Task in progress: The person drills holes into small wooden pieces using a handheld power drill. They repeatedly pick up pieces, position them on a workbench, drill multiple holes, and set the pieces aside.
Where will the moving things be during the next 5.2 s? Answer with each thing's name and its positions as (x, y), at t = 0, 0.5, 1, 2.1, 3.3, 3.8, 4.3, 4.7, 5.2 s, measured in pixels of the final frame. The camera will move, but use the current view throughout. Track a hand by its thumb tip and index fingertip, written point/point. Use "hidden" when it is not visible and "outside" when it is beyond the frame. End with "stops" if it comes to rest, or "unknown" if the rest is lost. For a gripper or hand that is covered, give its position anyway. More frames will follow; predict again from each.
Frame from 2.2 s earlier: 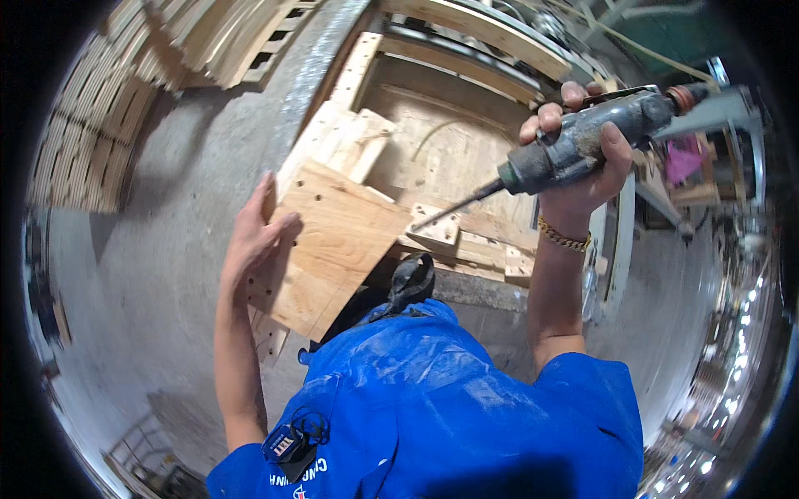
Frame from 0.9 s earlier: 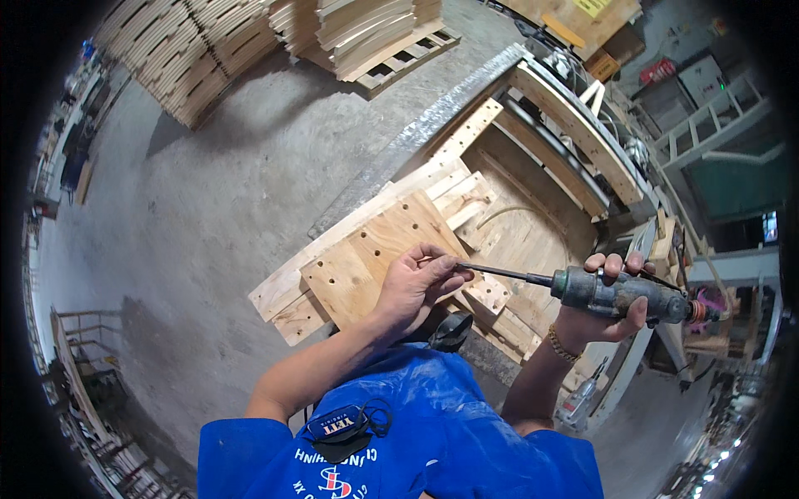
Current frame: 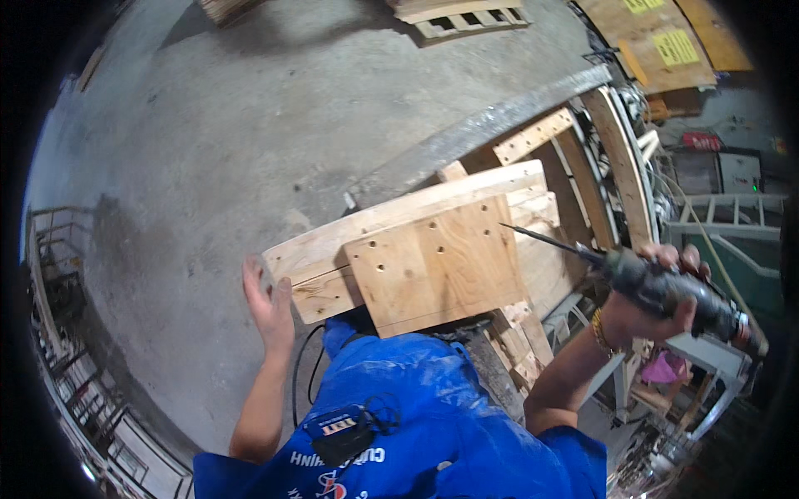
gray pneumatic drill: (662, 292) (661, 252) (651, 245) (635, 249) (611, 233) (613, 229) (670, 310) (618, 388) (556, 419)
left hand: (281, 275)/(250, 257) (296, 270)/(287, 252) (297, 268)/(291, 249) (460, 214)/(466, 186) (468, 221)/(477, 193) (465, 218)/(475, 194) (380, 244)/(384, 211) (451, 269)/(459, 262) (485, 338)/(496, 333)
right hand: (688, 313)/(705, 267) (679, 253)/(700, 214) (660, 247)/(684, 204) (613, 239)/(656, 192) (575, 223)/(611, 179) (570, 216)/(613, 174) (686, 320)/(709, 276) (633, 392)/(638, 370) (567, 422)/(571, 403)

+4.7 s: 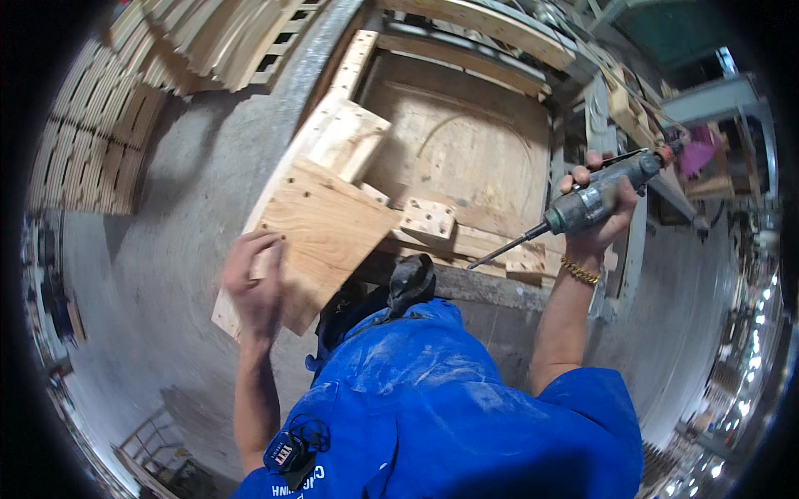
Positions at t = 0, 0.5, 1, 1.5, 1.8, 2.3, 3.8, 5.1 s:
gray pneumatic drill: (602, 196) (594, 279) (564, 247) (565, 258) (575, 269) (573, 272) (558, 290) (561, 296)
left hand: (284, 253)/(282, 243) (429, 266)/(439, 251) (434, 245)/(451, 201) (408, 171)/(410, 174) (403, 217)/(400, 219) (475, 207)/(473, 210) (487, 232)/(484, 230) (495, 241)/(493, 241)
right hand: (625, 184)/(607, 154) (610, 274)/(599, 249) (560, 245)/(553, 235) (558, 266)/(548, 252) (567, 273)/(549, 269) (552, 275)/(542, 266) (546, 287)/(533, 274) (536, 283)/(523, 274)

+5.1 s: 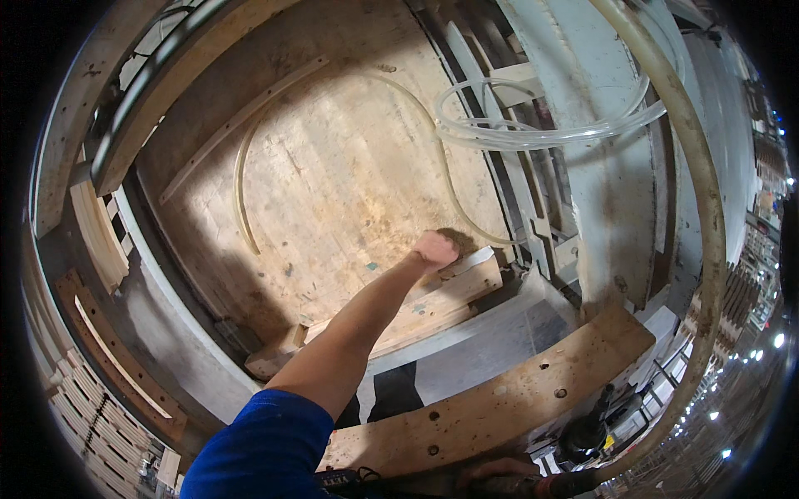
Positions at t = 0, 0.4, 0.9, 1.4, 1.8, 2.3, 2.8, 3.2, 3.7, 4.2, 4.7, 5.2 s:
gray pneumatic drill: (514, 485) (508, 482) (542, 452) (506, 457) outside hidden outside outside outside outside stops
left hand: (448, 253)/(446, 250) (412, 227)/(414, 235) (422, 242)/(413, 237) (240, 471)/(233, 465) outside outside outside outside outside/(285, 487) stops
right hand: (475, 474)/(464, 441) (475, 473)/(464, 441) (468, 455)/(461, 422) (509, 468)/(484, 435) unknown

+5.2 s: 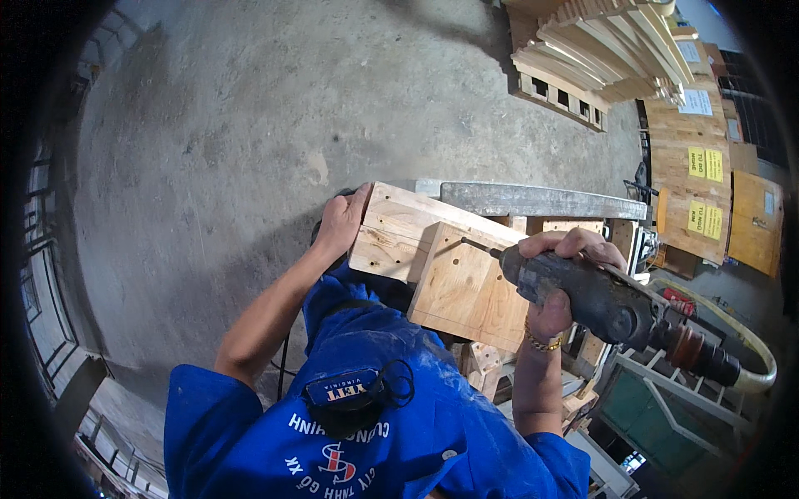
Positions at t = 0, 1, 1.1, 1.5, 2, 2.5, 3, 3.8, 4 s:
gray pneumatic drill: (584, 296) (587, 416) (587, 415) (598, 375) (574, 347) (570, 335) (595, 363) (546, 454) (539, 452)
left hand: (367, 183)/(367, 212) (456, 285)/(455, 300) (458, 286)/(456, 302) (445, 272)/(449, 294) (356, 184)/(366, 203) (366, 187)/(378, 207) (341, 192)/(352, 182) (494, 390)/(496, 386) (492, 396)/(489, 392)
right hand: (543, 287)/(602, 242) (594, 446)/(636, 396) (593, 445)/(635, 394) (592, 398)/(648, 339) (545, 345)/(610, 295) (530, 338)/(592, 284) (589, 378)/(640, 325) (551, 470)/(572, 450) (543, 467)/(561, 447)

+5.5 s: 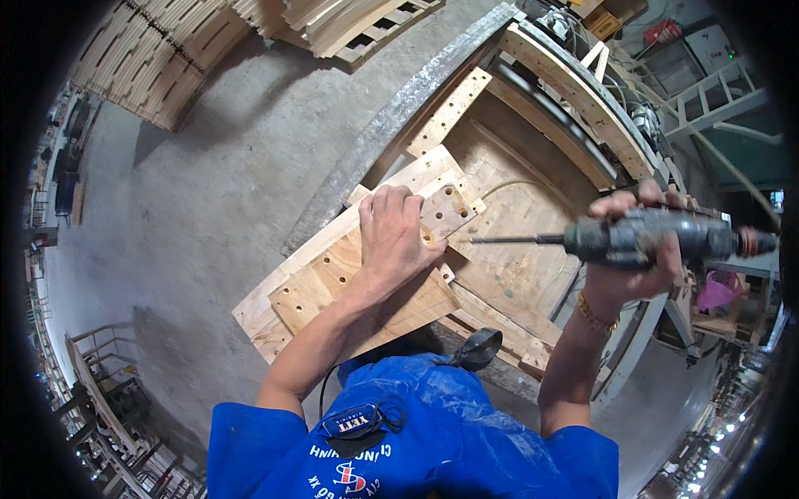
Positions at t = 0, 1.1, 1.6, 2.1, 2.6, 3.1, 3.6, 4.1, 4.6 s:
gray pneumatic drill: (649, 240) (538, 174) (547, 206) (539, 203) (540, 190) (668, 291) (623, 406) (593, 379) (577, 376)
small wooden block with holes: hidden hidden hidden hidden hidden hidden (545, 355) (514, 240) (412, 171)
left hand: (438, 241)/(420, 198) (446, 247)/(431, 214) (442, 250)/(431, 220) (444, 251)/(432, 218) (444, 251)/(431, 216) (432, 237)/(420, 199) (526, 362)/(549, 340) (516, 250)/(516, 222) (403, 173)/(398, 163)
right hand: (673, 251)/(669, 189) (478, 192)/(512, 112) (481, 218)/(516, 142) (479, 214)/(516, 142) (473, 207)/(511, 138) (673, 300)/(679, 239) (632, 410)/(631, 381) (604, 382)/(598, 361) (593, 372)/(588, 356)

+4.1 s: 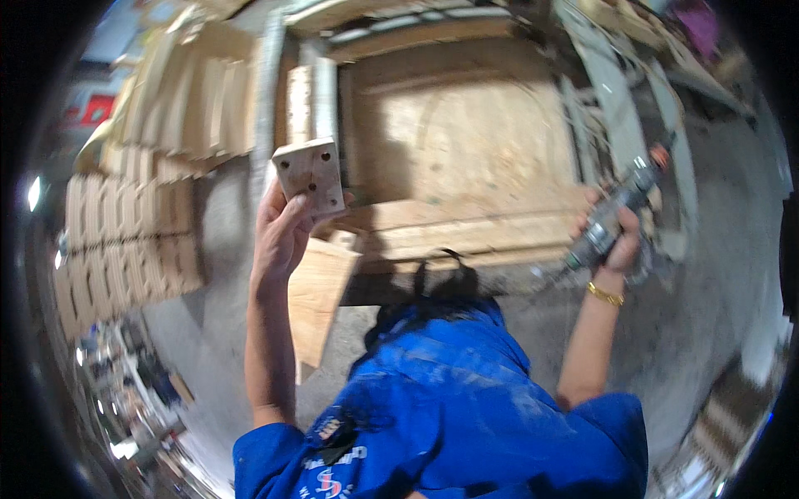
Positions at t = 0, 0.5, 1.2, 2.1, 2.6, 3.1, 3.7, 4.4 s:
gray pneumatic drill: (612, 215) (582, 226) (589, 214) (610, 212) (615, 218) (592, 167) (494, 87) (494, 146)
small wooden block with holes: (310, 178) (282, 189) (284, 182) stops
left hand: (305, 187)/(311, 162) (269, 199)/(268, 195) (283, 202)/(271, 165) (508, 174)/(510, 170) (507, 217)/(511, 207) (582, 129)/(566, 102) (485, 69)/(475, 63) (442, 100)/(433, 98)
right hand: (625, 209)/(604, 188) (593, 208)/(578, 193) (603, 197)/(584, 179) (600, 214)/(597, 206) (600, 223)/(591, 215) (582, 173)/(588, 161) (491, 95)/(495, 89) (483, 144)/(489, 145)

